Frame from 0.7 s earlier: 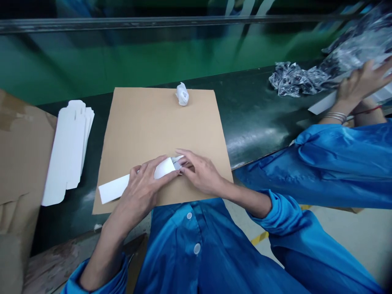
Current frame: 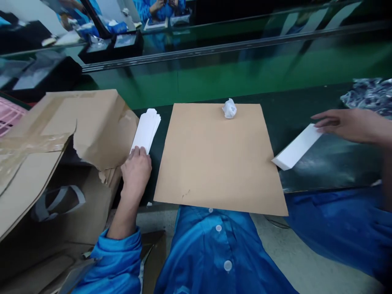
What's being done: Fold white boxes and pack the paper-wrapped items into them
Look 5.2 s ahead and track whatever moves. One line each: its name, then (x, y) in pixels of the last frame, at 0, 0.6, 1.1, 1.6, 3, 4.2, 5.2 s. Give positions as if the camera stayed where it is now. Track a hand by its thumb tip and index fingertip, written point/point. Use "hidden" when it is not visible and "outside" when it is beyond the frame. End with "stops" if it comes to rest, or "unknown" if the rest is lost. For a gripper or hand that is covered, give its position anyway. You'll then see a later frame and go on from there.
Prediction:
white paper box: (145, 135) (210, 167) (223, 177) (237, 146) (216, 197) (192, 177) (184, 179)
small paper-wrapped item: (230, 109) (230, 109) (230, 109) (230, 109) (230, 109) (230, 144) (219, 172)
left hand: (147, 155)/(145, 151) (205, 188)/(190, 165) (201, 177)/(200, 168) (203, 174)/(187, 144) (224, 189)/(214, 155) (196, 190)/(216, 181) (203, 184)/(216, 185)
right hand: (309, 117)/(310, 120) (215, 166)/(213, 164) (226, 188)/(219, 161) (235, 163)/(233, 145) (224, 174)/(219, 174) (240, 146)/(227, 138) (225, 176)/(216, 169)

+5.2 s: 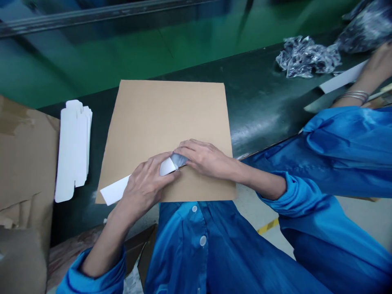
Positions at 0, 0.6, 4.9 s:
small paper-wrapped item: (179, 159) (169, 156) hidden
left hand: (164, 177)/(179, 173) (165, 173)/(168, 162) unknown
right hand: (184, 161)/(174, 157) (179, 165)/(167, 139) unknown

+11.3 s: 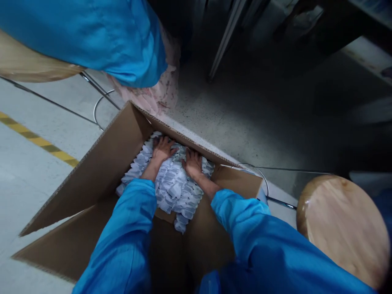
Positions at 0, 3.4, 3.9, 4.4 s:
cardboard sheet with a layer of paper-wrapped items: (170, 180) (165, 184) (162, 188) (161, 193)
left hand: (175, 147)/(173, 142) (144, 204)/(143, 201) (143, 207)/(142, 204) unknown
right hand: (181, 159)/(185, 149) (178, 162)/(180, 157) (176, 166)/(178, 161) (174, 170)/(176, 165)

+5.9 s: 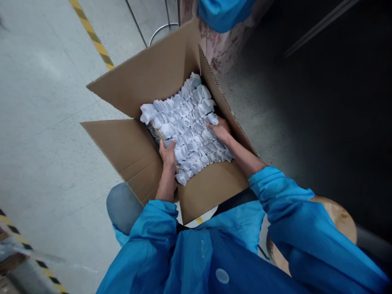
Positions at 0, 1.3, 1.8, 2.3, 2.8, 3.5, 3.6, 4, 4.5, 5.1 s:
cardboard sheet with a layer of paper-wrapped items: (187, 131) (190, 125) (188, 117) (188, 109) (186, 115) (171, 156) (173, 171) hidden hidden hidden
right hand: (207, 124)/(208, 120) (211, 124)/(213, 121) (216, 118)/(219, 114) (216, 112)/(219, 110) (220, 111)/(223, 110) (240, 145)/(242, 138) (273, 167)/(268, 153) unknown

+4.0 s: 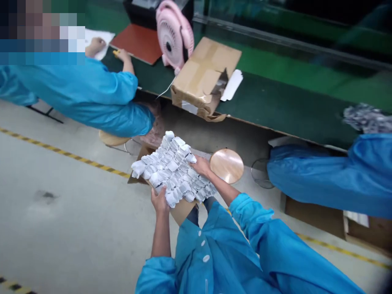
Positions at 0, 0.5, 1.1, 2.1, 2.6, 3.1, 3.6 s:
cardboard sheet with a layer of paper-wrapped items: (173, 172) (230, 167) (276, 143) (272, 92) (266, 97) (272, 95) (270, 91)
left hand: (159, 183)/(158, 181) (213, 168)/(209, 166) (266, 134)/(259, 134) (261, 77)/(257, 80) (251, 85)/(247, 86) (255, 84)/(251, 81) (252, 67)/(249, 65)
right hand: (187, 164)/(189, 160) (251, 164)/(253, 162) unknown

